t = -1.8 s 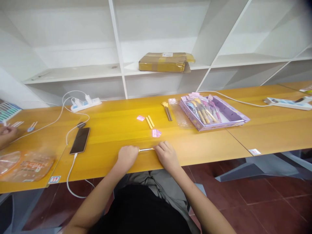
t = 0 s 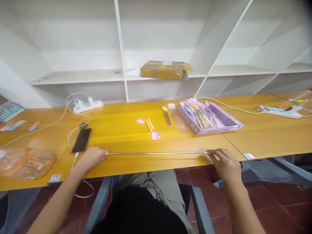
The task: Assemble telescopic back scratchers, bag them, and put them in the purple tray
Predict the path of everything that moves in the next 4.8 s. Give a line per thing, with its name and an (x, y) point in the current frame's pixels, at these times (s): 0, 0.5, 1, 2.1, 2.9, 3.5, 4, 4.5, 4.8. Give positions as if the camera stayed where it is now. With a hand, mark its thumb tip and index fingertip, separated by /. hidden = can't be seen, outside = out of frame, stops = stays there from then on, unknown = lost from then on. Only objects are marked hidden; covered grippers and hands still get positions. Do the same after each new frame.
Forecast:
telescopic back scratcher with yellow handle: (155, 153) (150, 153) (143, 153) (141, 124) (144, 127) (147, 126) (149, 127) (148, 129) (148, 130)
clear plastic bag: (177, 118) (177, 118) (177, 118) (176, 116) (148, 124) (146, 131) (126, 121) (122, 123) (127, 123)
left hand: (104, 154)/(103, 158) (133, 158)/(132, 160) (134, 154)/(133, 156) (141, 130)/(141, 131) (144, 133)/(144, 135) (147, 139)/(146, 140) (129, 122)/(130, 125) (128, 121)/(128, 126) (133, 123)/(133, 126)
right hand: (208, 152)/(208, 152) (172, 149)/(168, 150) (154, 150)/(153, 153) (177, 119)/(184, 119) (153, 120)/(153, 124) (145, 127)/(145, 130) (150, 127)/(149, 131) (148, 130)/(149, 135) (148, 131)/(152, 137)

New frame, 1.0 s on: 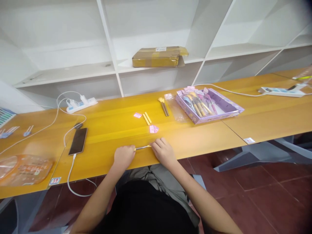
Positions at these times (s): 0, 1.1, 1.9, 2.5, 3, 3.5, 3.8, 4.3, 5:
telescopic back scratcher with yellow handle: (141, 148) (138, 119) (140, 121) (144, 120) (146, 121) (145, 123) (145, 124) (139, 124) (132, 122)
clear plastic bag: (175, 109) (174, 107) (144, 118) (143, 126) (121, 118) (116, 120) (122, 119) (125, 118) (119, 117)
left hand: (133, 149)/(132, 151) (137, 125)/(138, 126) (141, 128)/(142, 130) (145, 133)/(144, 135) (125, 118)/(126, 121) (123, 117)/(124, 122) (128, 119)/(130, 121) (132, 121)/(132, 122) (129, 118)/(131, 122)
right hand: (153, 144)/(152, 147) (175, 110)/(182, 110) (149, 113)/(150, 118) (141, 122)/(142, 124) (146, 121)/(146, 125) (145, 124)/(147, 129) (145, 125)/(150, 131) (142, 127)/(139, 123) (146, 134)/(142, 123)

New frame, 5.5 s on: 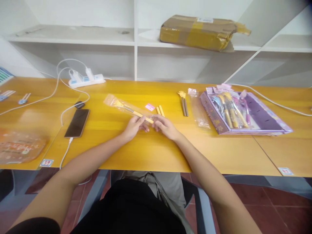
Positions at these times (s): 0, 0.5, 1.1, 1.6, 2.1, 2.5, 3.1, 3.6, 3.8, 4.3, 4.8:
telescopic back scratcher with yellow handle: (134, 112) (136, 112) (135, 110) (138, 111) (153, 116) (150, 137) (146, 148) (147, 157) (147, 162) stops
clear plastic bag: (126, 109) (132, 110) (131, 107) (134, 107) (154, 109) (150, 135) (146, 146) (146, 155) (146, 159) stops
pink label card: hidden hidden hidden hidden hidden hidden (165, 127) (163, 122) (154, 123) (153, 120) (155, 119)
left hand: (147, 116)/(145, 121) (148, 117)/(146, 121) (152, 123)/(149, 124) (154, 128)/(152, 121) (152, 136)/(152, 134) (146, 119)/(146, 122) (144, 115)/(143, 118) (145, 115)/(145, 123) (149, 118)/(151, 123) (155, 130)/(154, 128) (155, 131)/(156, 126)
right hand: (155, 121)/(150, 119) (157, 124)/(157, 121) (153, 123)/(156, 123) (153, 121)/(154, 117) (155, 121)/(154, 119) (150, 136)/(149, 133) (165, 132)/(168, 125) (164, 122)/(165, 118) (154, 123)/(155, 116) (155, 120)/(158, 114) (157, 119)/(157, 115)

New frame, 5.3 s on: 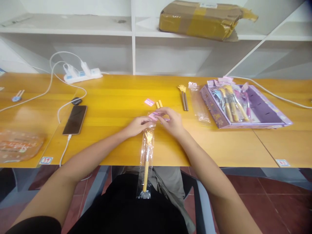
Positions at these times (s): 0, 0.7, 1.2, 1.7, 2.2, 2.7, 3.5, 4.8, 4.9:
pink label card: (154, 116) (153, 118) (153, 117) (161, 115) (160, 118) (155, 116) (150, 115) (150, 123) (150, 123)
left hand: (154, 124)/(156, 122) (154, 124)/(155, 124) (153, 123)/(155, 123) (150, 117)/(151, 124) (150, 117)/(150, 124) (153, 120)/(154, 122) (152, 123)/(154, 122) stops
right hand: (156, 115)/(156, 111) (152, 118)/(152, 113) (153, 114)/(154, 111) (161, 114)/(159, 111) (161, 114)/(161, 115) (157, 116)/(154, 114) stops

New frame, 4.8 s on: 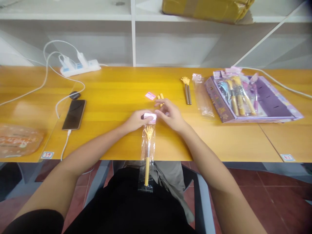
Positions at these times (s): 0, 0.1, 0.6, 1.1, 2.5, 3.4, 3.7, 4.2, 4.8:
telescopic back scratcher with yellow handle: (148, 156) (148, 156) (150, 152) (152, 151) (153, 150) (166, 122) outside (261, 100) (261, 100)
clear plastic bag: (147, 153) (148, 153) (150, 149) (152, 149) (153, 147) (166, 119) outside (259, 97) (259, 97)
pink label card: (150, 118) (150, 118) (154, 115) (156, 115) (153, 113) (163, 85) outside (245, 68) (245, 68)
left hand: (153, 118)/(153, 116) (153, 118)/(153, 114) (155, 122)/(156, 109) (155, 120)/(157, 109) (152, 115)/(152, 110) (143, 102)/(143, 100) (144, 104)/(145, 103) (145, 106)/(146, 105) (146, 107)/(147, 106)
right hand: (155, 112)/(153, 107) (155, 110)/(155, 109) (159, 105)/(159, 108) (159, 105)/(159, 107) (154, 115)/(154, 109) (164, 125)/(166, 122) (295, 73)/(295, 69) (203, 85)/(203, 89) (188, 91)/(188, 90)

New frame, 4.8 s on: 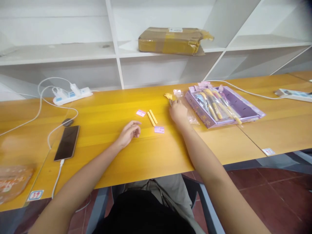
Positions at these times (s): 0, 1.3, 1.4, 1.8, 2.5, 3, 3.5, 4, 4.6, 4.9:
metal scratcher rod with yellow claw: (172, 103) (134, 117) (133, 119) (168, 110) (166, 112) (164, 114) (157, 115) (158, 118) (156, 119) (155, 119)
yellow handle grip: (153, 117) (129, 125) (129, 126) (138, 130) (140, 133) stops
left hand: (138, 126)/(140, 125) (137, 124)/(139, 124) (136, 123)/(136, 124) (142, 128)/(144, 128) (144, 131)/(147, 126) stops
right hand: (173, 106)/(173, 105) (136, 127)/(140, 128) (134, 131)/(137, 131) (160, 108)/(154, 119) (155, 112)/(153, 120) (155, 114)/(150, 120) (167, 105)/(153, 112) (171, 102)/(158, 111) (167, 105)/(156, 116) (165, 107)/(154, 117)

